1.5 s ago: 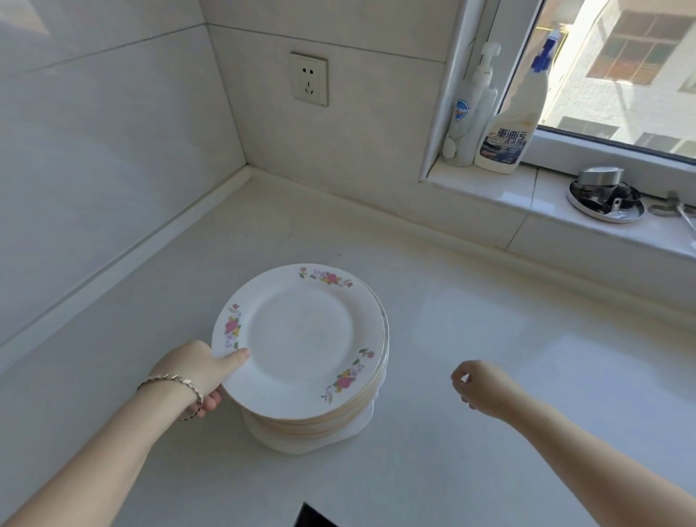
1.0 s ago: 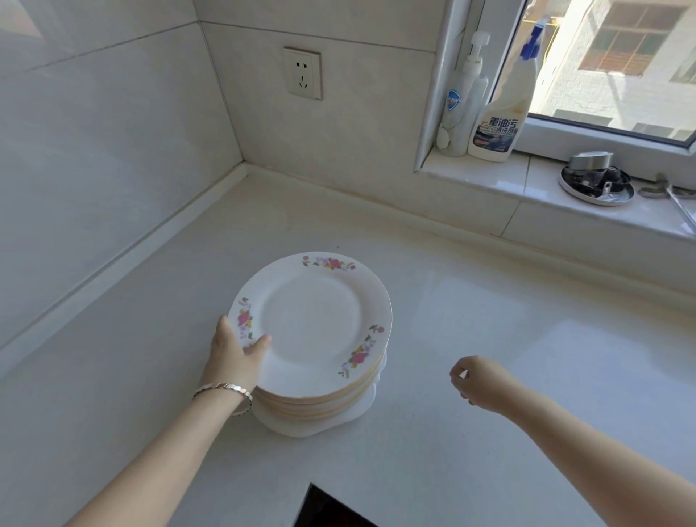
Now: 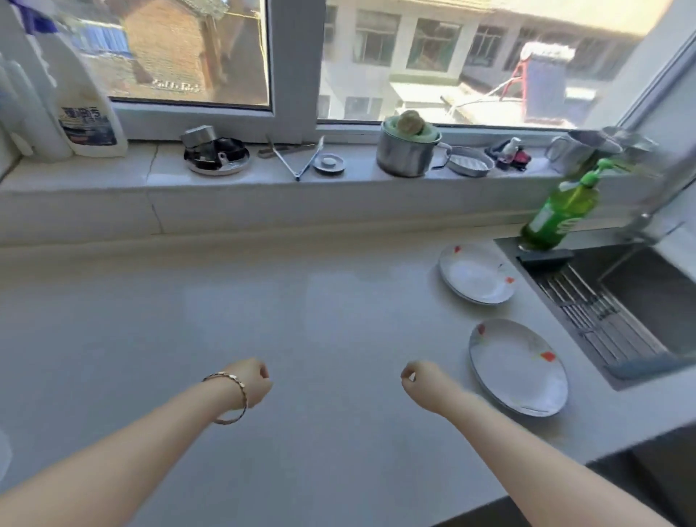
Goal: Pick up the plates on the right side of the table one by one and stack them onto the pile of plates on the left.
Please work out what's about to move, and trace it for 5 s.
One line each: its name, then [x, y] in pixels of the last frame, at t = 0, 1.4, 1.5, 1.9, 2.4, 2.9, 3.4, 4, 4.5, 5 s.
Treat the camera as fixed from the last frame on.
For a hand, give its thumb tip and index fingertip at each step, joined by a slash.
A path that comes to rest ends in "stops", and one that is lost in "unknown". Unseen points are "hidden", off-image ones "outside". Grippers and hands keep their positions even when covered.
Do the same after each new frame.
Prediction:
blue-rimmed plate with orange flowers: [518, 367] [468, 337] [432, 321] [166, 320] outside outside outside stops
left hand: [262, 381]/[266, 388] [264, 401]/[274, 404] [232, 404]/[244, 407] outside outside outside outside [107, 378]/[121, 379] [345, 314]/[354, 316] [332, 328]/[341, 332]
right hand: [407, 377]/[401, 376] [493, 341]/[495, 355] [456, 322]/[453, 329] [235, 294]/[234, 306] outside outside [6, 371]/outside [331, 311]/[336, 323] [510, 297]/[510, 307] [502, 308]/[493, 301]

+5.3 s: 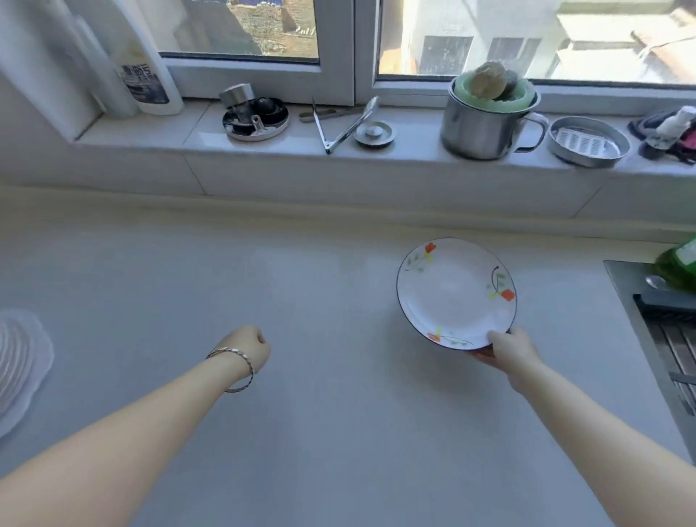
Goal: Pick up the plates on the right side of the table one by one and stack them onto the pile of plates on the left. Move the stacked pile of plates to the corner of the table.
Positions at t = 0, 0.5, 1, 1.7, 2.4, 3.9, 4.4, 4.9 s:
stack of plates on a scalloped dish: [13, 364] [13, 364] [13, 364] [13, 364] [13, 364] outside outside outside
blue-rimmed plate with orange flowers: [457, 293] [129, 272] outside outside outside outside outside outside
left hand: [256, 345]/[263, 352] outside outside outside outside outside outside outside
right hand: [492, 344]/[480, 329] [146, 300]/[145, 294] outside outside [44, 379]/[60, 374] outside/[4, 294] outside outside

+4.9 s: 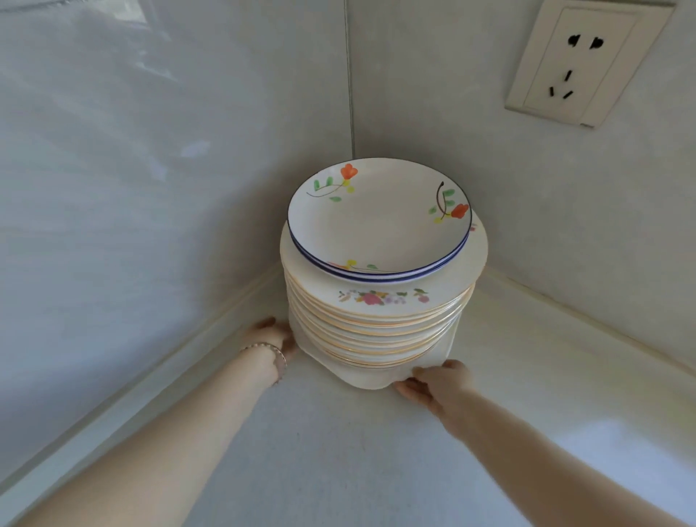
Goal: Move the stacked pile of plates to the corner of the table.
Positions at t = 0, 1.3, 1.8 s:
left hand: [295, 331]/[288, 319] [222, 273]/[229, 247] [298, 190]/[299, 178]
right hand: [415, 378]/[416, 366] [493, 280]/[478, 277] [451, 203]/[446, 201]

